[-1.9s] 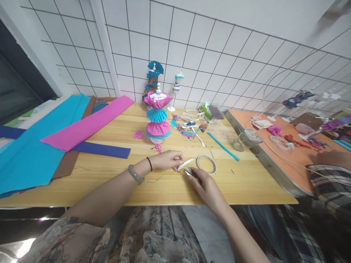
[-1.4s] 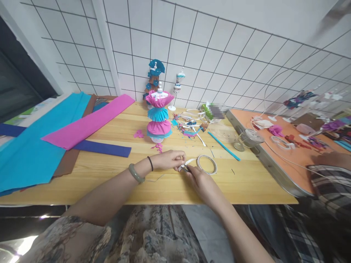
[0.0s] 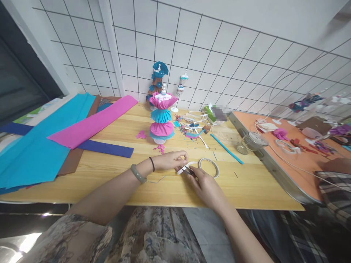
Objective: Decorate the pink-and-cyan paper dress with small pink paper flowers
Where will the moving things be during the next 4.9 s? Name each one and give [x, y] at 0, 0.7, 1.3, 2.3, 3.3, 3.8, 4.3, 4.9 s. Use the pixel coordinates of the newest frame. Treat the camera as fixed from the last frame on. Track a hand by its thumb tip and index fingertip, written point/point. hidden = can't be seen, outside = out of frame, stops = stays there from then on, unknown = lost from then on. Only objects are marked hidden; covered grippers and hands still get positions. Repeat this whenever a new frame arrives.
small black thread snips: [190, 172] [190, 172] [194, 175] [217, 153] stops
roll of white double-sided tape: [208, 168] [208, 168] [208, 168] [206, 161] stops
left hand: [189, 163]/[187, 164] [188, 160]/[185, 159] [186, 156]/[183, 158] [183, 143]/[182, 147] [178, 139]/[182, 141] [179, 140]/[184, 141] [180, 139]/[184, 143] [183, 140]/[186, 145]
right hand: [190, 176]/[187, 169] [189, 176]/[188, 166] [195, 177]/[195, 169] [189, 153]/[187, 145] [185, 145]/[180, 141] [186, 142]/[185, 141] stops

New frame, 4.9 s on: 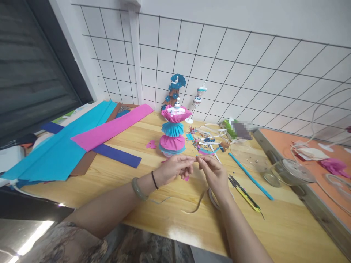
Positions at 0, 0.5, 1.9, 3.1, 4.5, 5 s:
pink-and-cyan paper dress on a white stand: [173, 132] [173, 132] [173, 132] [175, 133] [190, 151] [190, 150]
left hand: [195, 160]/[197, 166] [193, 160]/[194, 167] [192, 158]/[192, 164] [175, 138]/[172, 133] [191, 155]/[188, 154] [190, 155]/[190, 153]
right hand: [200, 161]/[196, 159] [200, 163]/[194, 157] [197, 165]/[194, 163] [190, 168]/[185, 166] [194, 166]/[190, 153] [190, 167]/[189, 155]

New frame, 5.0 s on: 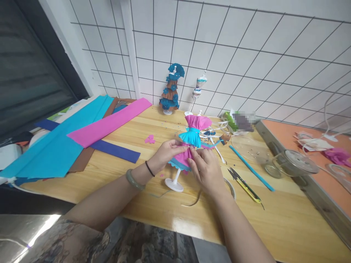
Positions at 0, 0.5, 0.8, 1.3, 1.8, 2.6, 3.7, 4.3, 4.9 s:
pink-and-cyan paper dress on a white stand: [189, 143] [189, 143] [190, 144] [190, 144] [190, 143] [165, 122] [190, 142] stops
small pink paper flower: hidden hidden hidden hidden hidden [185, 170] [189, 150] stops
left hand: [189, 148]/[189, 146] [188, 149]/[187, 147] [189, 149]/[186, 147] [189, 149]/[186, 147] [189, 149]/[189, 146] [165, 125]/[165, 125] [190, 148]/[188, 144] stops
right hand: [189, 161]/[188, 148] [189, 162]/[188, 149] [189, 162]/[188, 149] [191, 162]/[187, 149] [193, 162]/[188, 150] [188, 166]/[189, 170] [193, 162]/[193, 162] [191, 163]/[190, 163] [194, 161]/[194, 162]

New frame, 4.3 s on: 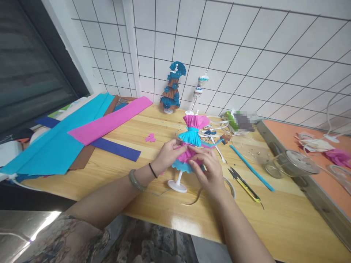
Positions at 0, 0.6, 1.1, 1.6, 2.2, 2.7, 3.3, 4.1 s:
pink-and-cyan paper dress on a white stand: [190, 142] [190, 143] [192, 144] [195, 146] [195, 146] [196, 146] [195, 146] [192, 145]
left hand: [190, 146]/[189, 145] [191, 148]/[189, 145] [192, 151]/[190, 146] [193, 152]/[192, 148] [193, 153]/[192, 148] [195, 153]/[192, 149] [196, 154]/[194, 147] [192, 150]/[191, 143]
right hand: [191, 162]/[191, 162] [195, 160]/[195, 161] [197, 156]/[197, 158] [197, 153]/[197, 157] [198, 153]/[198, 156] [200, 153]/[200, 155] [200, 153]/[201, 155] [200, 154]/[201, 152]

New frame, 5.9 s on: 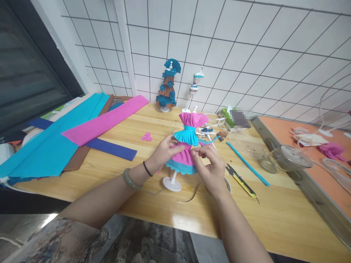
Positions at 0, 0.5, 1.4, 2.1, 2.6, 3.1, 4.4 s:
left hand: [186, 146]/[184, 140] [187, 147]/[185, 139] [186, 145]/[186, 139] [187, 149]/[186, 140] [186, 146]/[185, 139] [186, 148]/[186, 138] [189, 153]/[188, 141]
right hand: [195, 154]/[193, 154] [197, 153]/[196, 141] [195, 152]/[192, 154] [196, 151]/[192, 153] [193, 153]/[190, 156] [194, 153]/[191, 155] [194, 151]/[197, 158]

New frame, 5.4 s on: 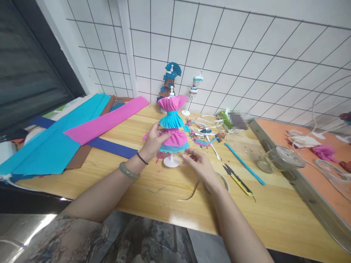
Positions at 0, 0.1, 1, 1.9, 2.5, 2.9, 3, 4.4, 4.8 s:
pink-and-cyan paper dress on a white stand: [172, 126] [173, 126] [183, 134] [189, 138] [212, 127] [199, 129] [196, 133] stops
left hand: [173, 134]/[169, 125] [173, 134]/[169, 125] [179, 144]/[180, 129] [163, 129]/[166, 125] [164, 139]/[166, 137] [161, 137]/[163, 135] [162, 137]/[164, 135] [145, 128]/[144, 125] [147, 133]/[143, 138]
right hand: [184, 155]/[183, 152] [179, 159]/[180, 156] [178, 160]/[177, 149] [182, 159]/[182, 145] [195, 151]/[196, 153] [189, 152]/[190, 152] [189, 152]/[190, 146] [231, 146]/[231, 160] [243, 142]/[236, 156]

